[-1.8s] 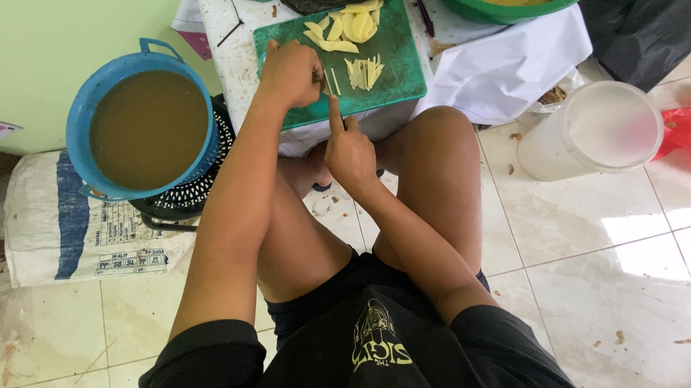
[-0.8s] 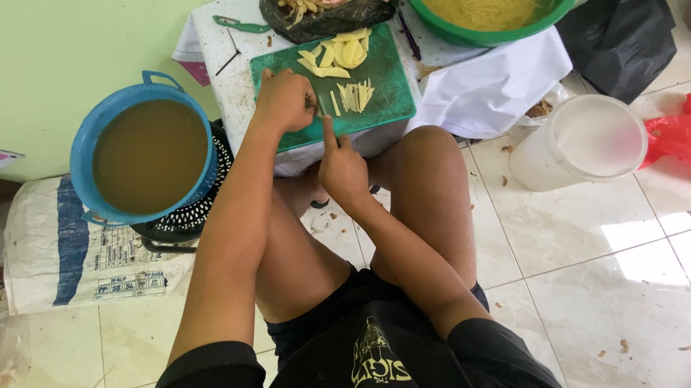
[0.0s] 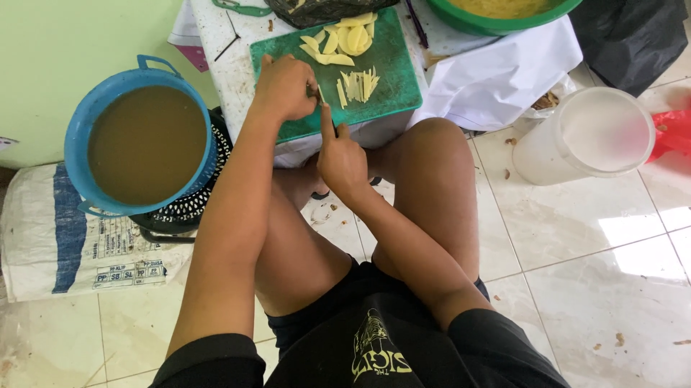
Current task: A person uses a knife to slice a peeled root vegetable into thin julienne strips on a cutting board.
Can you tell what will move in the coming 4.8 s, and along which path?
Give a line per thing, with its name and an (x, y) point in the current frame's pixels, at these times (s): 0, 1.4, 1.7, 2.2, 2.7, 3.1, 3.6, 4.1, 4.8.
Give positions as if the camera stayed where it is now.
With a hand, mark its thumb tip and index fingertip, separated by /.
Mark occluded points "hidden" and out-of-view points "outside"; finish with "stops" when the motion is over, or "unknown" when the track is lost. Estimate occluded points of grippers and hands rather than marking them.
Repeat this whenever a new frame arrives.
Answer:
black-handled kitchen knife: (324, 103) (327, 109) (324, 107) (345, 102) (344, 101) (376, 81) (377, 87) (335, 112) (329, 110)
pale yellow vegetable slice: hidden (341, 56) (341, 56) (341, 56) (341, 56) (344, 61) (324, 72) (302, 84) (315, 102)
left hand: (307, 97)/(308, 98) (302, 94)/(301, 94) (307, 97)/(304, 95) (304, 91)/(303, 96) (293, 68)/(297, 58) (335, 64)/(333, 56) (327, 52)/(327, 53) (289, 79)/(297, 57) (303, 106)/(306, 104)
right hand: (330, 149)/(329, 106) (335, 151)/(334, 115) (332, 149)/(332, 111) (351, 140)/(350, 107) (354, 139)/(350, 105) (382, 123)/(386, 87) (381, 124)/(385, 89) (353, 145)/(346, 115) (344, 147)/(336, 115)

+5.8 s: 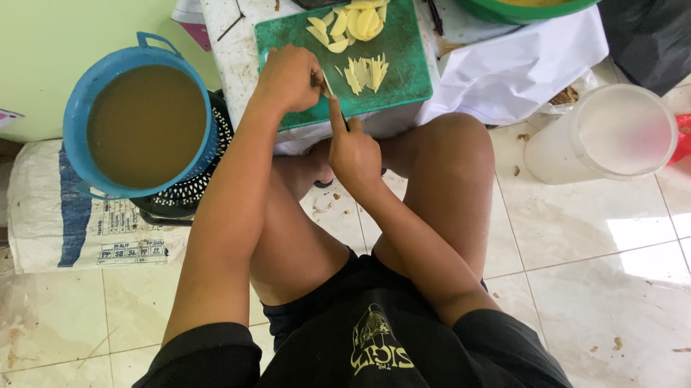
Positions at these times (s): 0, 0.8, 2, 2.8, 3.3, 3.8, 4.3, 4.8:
left hand: (310, 88)/(316, 89) (312, 89)/(314, 92) (311, 90)/(313, 90) (310, 88)/(315, 89) (309, 87)/(311, 91) (308, 85)/(310, 88) (309, 85)/(309, 88) (302, 71)/(304, 73)
right hand: (341, 138)/(337, 98) (343, 144)/(339, 107) (341, 142)/(337, 107) (338, 142)/(337, 104) (350, 134)/(349, 97) (342, 141)/(337, 102) (352, 132)/(351, 97) (356, 135)/(351, 101)

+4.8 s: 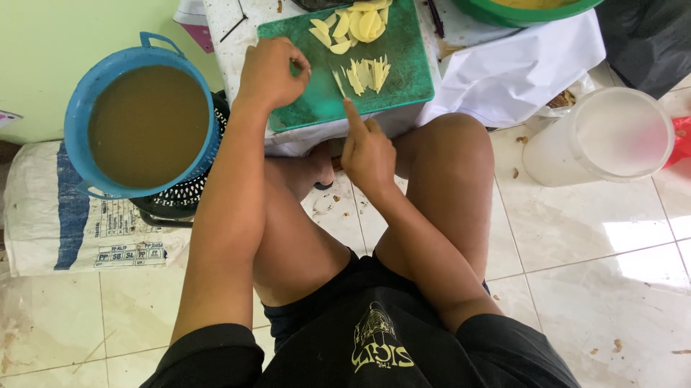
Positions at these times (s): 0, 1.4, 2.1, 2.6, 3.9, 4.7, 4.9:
black-handled kitchen knife: (344, 98) (361, 90) (421, 87) (414, 96) (344, 108) (369, 94) (373, 92)
left hand: (302, 72)/(304, 74) (325, 58)/(338, 39) (371, 38)/(361, 23) (366, 38)/(363, 26) (319, 95)/(313, 86) (349, 63)/(347, 63) (331, 58)/(336, 54)
right hand: (355, 135)/(350, 101) (366, 123)/(366, 91) (439, 118)/(443, 82) (436, 123)/(438, 86) (348, 144)/(345, 111) (372, 131)/(372, 95) (379, 131)/(377, 94)

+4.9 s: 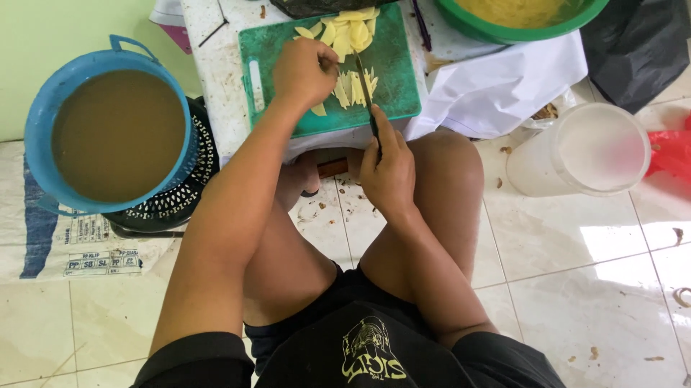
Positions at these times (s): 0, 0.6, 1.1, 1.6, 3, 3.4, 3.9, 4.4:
black-handled kitchen knife: (368, 102) (332, 120) (333, 120) (342, 107) (295, 195) (295, 195) (367, 174) (500, 136)
half-moon yellow vegetable slice: (318, 109) (321, 102) (323, 103) (319, 102) (303, 83) stops
left hand: (328, 68)/(334, 65) (304, 103)/(313, 98) (305, 101)/(315, 98) (300, 100)/(309, 106) unknown
right hand: (376, 146)/(376, 109) (340, 160)/(337, 125) (340, 165)/(336, 125) (344, 149)/(344, 112) (457, 213)/(464, 213) (413, 216)/(419, 215) (404, 210)/(408, 211) (527, 190)/(532, 204)

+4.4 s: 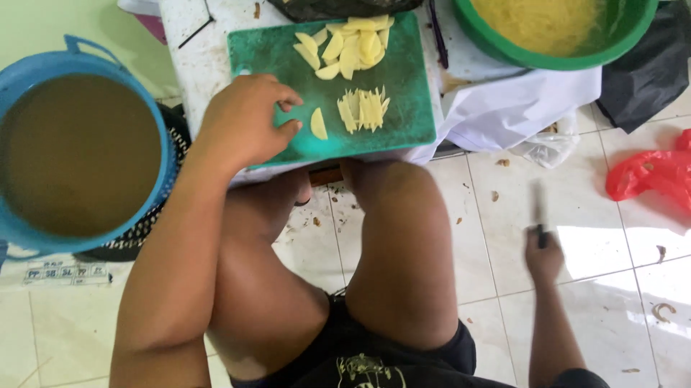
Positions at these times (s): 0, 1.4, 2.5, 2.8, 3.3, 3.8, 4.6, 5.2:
black-handled kitchen knife: (540, 219) (352, 170) (350, 163) (364, 157) (353, 165) (351, 163) (356, 166) (352, 159)
half-moon yellow vegetable slice: (318, 124) (342, 146) (341, 143) (340, 144) (341, 141) stops
left hand: (291, 127)/(297, 110) (322, 141)/(328, 143) (318, 138)/(327, 140) (320, 138)/(326, 143) (319, 135)/(329, 138) (317, 134)/(329, 137) (320, 135)/(327, 140) (324, 136)/(330, 139)
right hand: (530, 230)/(533, 243) (340, 207)/(354, 163) (343, 202)/(351, 154) (352, 191)/(360, 145) (345, 202)/(354, 157) (341, 201)/(351, 154) (347, 204)/(357, 156) (344, 195)/(353, 150)

